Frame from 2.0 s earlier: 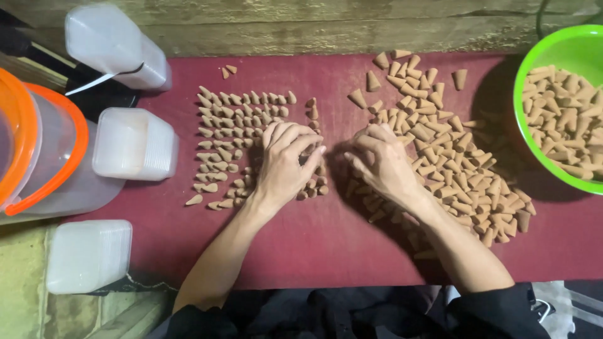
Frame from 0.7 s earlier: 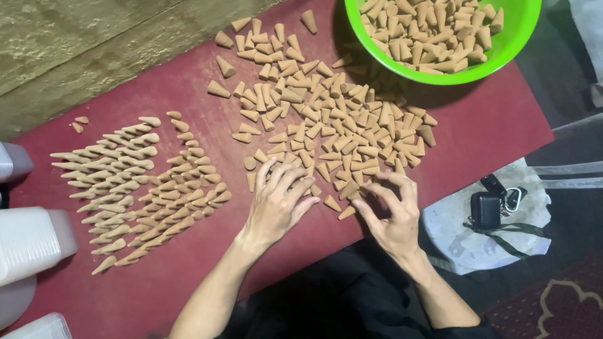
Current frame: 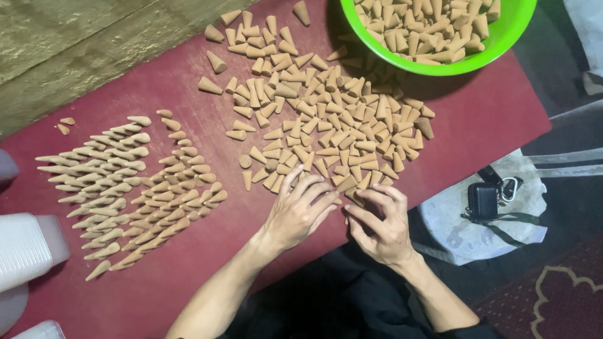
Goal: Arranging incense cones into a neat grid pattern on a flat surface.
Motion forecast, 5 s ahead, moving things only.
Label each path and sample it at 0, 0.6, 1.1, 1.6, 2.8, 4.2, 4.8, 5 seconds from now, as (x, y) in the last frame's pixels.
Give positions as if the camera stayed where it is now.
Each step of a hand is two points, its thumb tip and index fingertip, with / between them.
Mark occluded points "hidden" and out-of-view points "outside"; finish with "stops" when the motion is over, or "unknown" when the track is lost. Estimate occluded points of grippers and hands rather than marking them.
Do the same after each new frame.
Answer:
small tan incense cone: (348, 219) (353, 206) (338, 191) hidden (338, 172) (135, 166) (146, 163) (146, 163)
left hand: (337, 204)/(338, 194) (332, 198)/(332, 189) (331, 195)/(336, 188) (343, 173)/(344, 159) (334, 179)/(336, 166) (131, 173)/(133, 170) (145, 171)/(147, 168) (145, 171)/(147, 168)
right hand: (347, 215)/(348, 206) (353, 212)/(356, 202) (339, 195)/(341, 186) (404, 157)/(407, 151) (340, 176)/(345, 164) (146, 169)/(139, 162) (163, 167)/(154, 161) (161, 168)/(154, 163)

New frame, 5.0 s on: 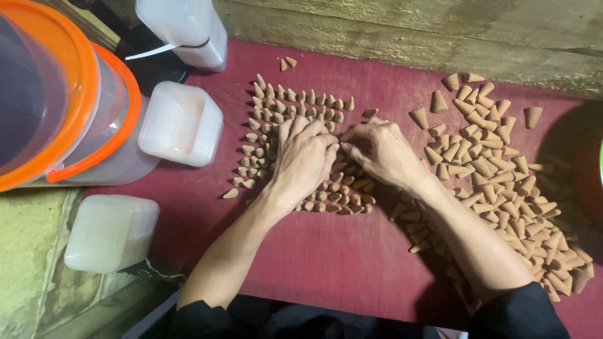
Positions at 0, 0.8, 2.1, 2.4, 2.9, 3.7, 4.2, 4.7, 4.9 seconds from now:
small tan incense cone: hidden hidden hidden hidden hidden hidden (487, 234) (505, 234) (543, 240)
left hand: (335, 148)/(333, 146) (355, 154)/(357, 149) (497, 242)/(504, 218) (496, 237)/(502, 216) (498, 224)/(502, 213) (507, 200)/(507, 197) (461, 237)/(472, 228) (495, 238)/(502, 226) (543, 244)/(554, 233)
right hand: (348, 155)/(343, 146) (392, 172)/(391, 166) (554, 254)/(575, 243) (550, 259)/(568, 253) (554, 269)/(567, 260) (500, 243)/(508, 236) (491, 251)/(487, 241) (507, 244)/(513, 233) (531, 242)/(539, 228)

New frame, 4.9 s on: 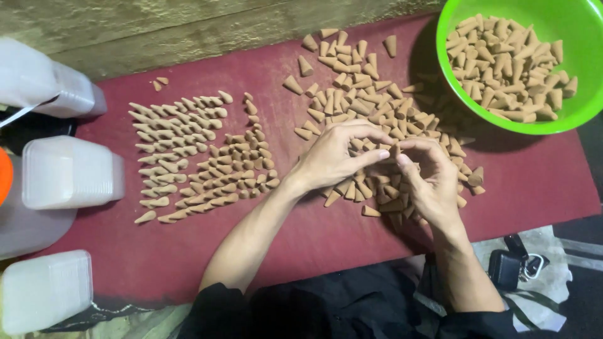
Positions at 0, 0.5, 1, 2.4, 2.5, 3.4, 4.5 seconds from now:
small tan incense cone: (396, 151) (289, 139) (209, 125) (212, 134) (213, 134) (212, 132) hidden
left hand: (385, 154)/(390, 141) (280, 141)/(284, 136) (194, 137)/(202, 127) (205, 149)/(211, 146) (205, 149)/(211, 146) (202, 148)/(209, 143) (204, 151)/(204, 145)
right hand: (398, 156)/(400, 142) (295, 143)/(295, 127) (213, 129)/(210, 119) (223, 143)/(217, 134) (225, 143)/(219, 135) (230, 144)/(219, 136) (223, 138)/(218, 133)

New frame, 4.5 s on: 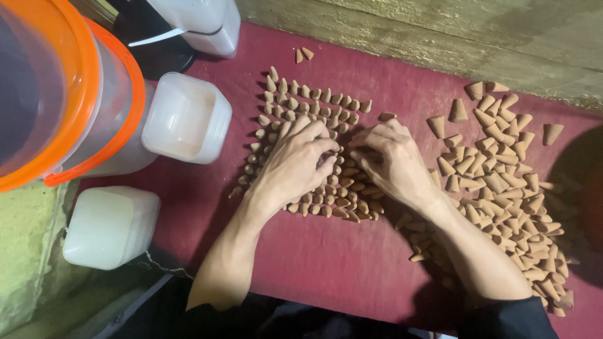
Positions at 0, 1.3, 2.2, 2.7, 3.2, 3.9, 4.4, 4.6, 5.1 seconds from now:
left hand: (332, 161)/(333, 154) (329, 157)/(330, 154) (320, 148)/(325, 145) (318, 148)/(323, 144) (317, 148)/(322, 142) (336, 148)/(342, 145) (428, 188)/(434, 183) (456, 199)/(463, 192) (452, 195)/(461, 179)
right hand: (357, 157)/(355, 150) (364, 159)/(363, 153) (339, 160)/(338, 153) (335, 163)/(335, 157) (336, 163)/(335, 154) (368, 175)/(368, 164) (469, 216)/(477, 203) (488, 227)/(500, 213) (507, 247)/(517, 237)

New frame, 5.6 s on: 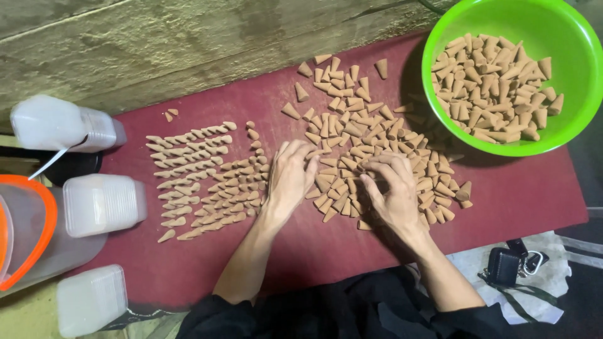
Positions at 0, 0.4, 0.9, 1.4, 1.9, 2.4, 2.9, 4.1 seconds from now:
small brown incense cone: (318, 153) (301, 175) (232, 149) (234, 148) stops
left hand: (316, 161)/(317, 153) (297, 181)/(299, 172) (224, 164)/(227, 149) (227, 162)/(235, 147) (233, 159)/(241, 147) (232, 161)/(234, 143) stops
right hand: (361, 176)/(364, 167) (305, 179)/(305, 168) (241, 156)/(238, 149) (237, 151)/(235, 145) (244, 153)/(242, 147) (241, 155)/(240, 148) (238, 153)/(240, 147) (244, 153)/(241, 147)

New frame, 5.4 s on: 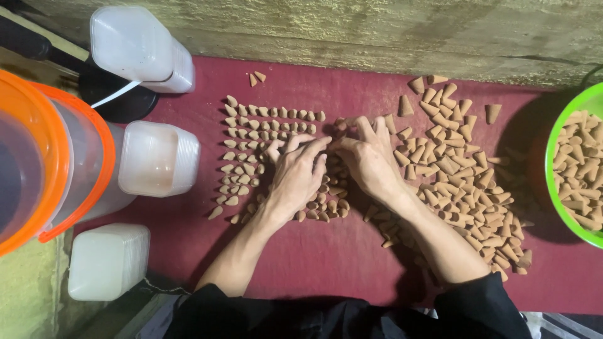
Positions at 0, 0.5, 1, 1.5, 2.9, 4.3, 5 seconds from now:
small tan incense cone: hidden hidden hidden hidden hidden (434, 235) (395, 221)
left hand: (323, 157)/(331, 141) (323, 158)/(330, 141) (323, 159)/(329, 141) (326, 159)/(333, 143) (406, 234)/(411, 213) (427, 243)/(428, 237) (389, 231)/(397, 221)
right hand: (337, 154)/(335, 151) (338, 157)/(338, 154) (336, 159)/(334, 155) (347, 157)/(344, 149) (445, 239)/(454, 231) (427, 247)/(433, 241) (391, 225)/(397, 217)

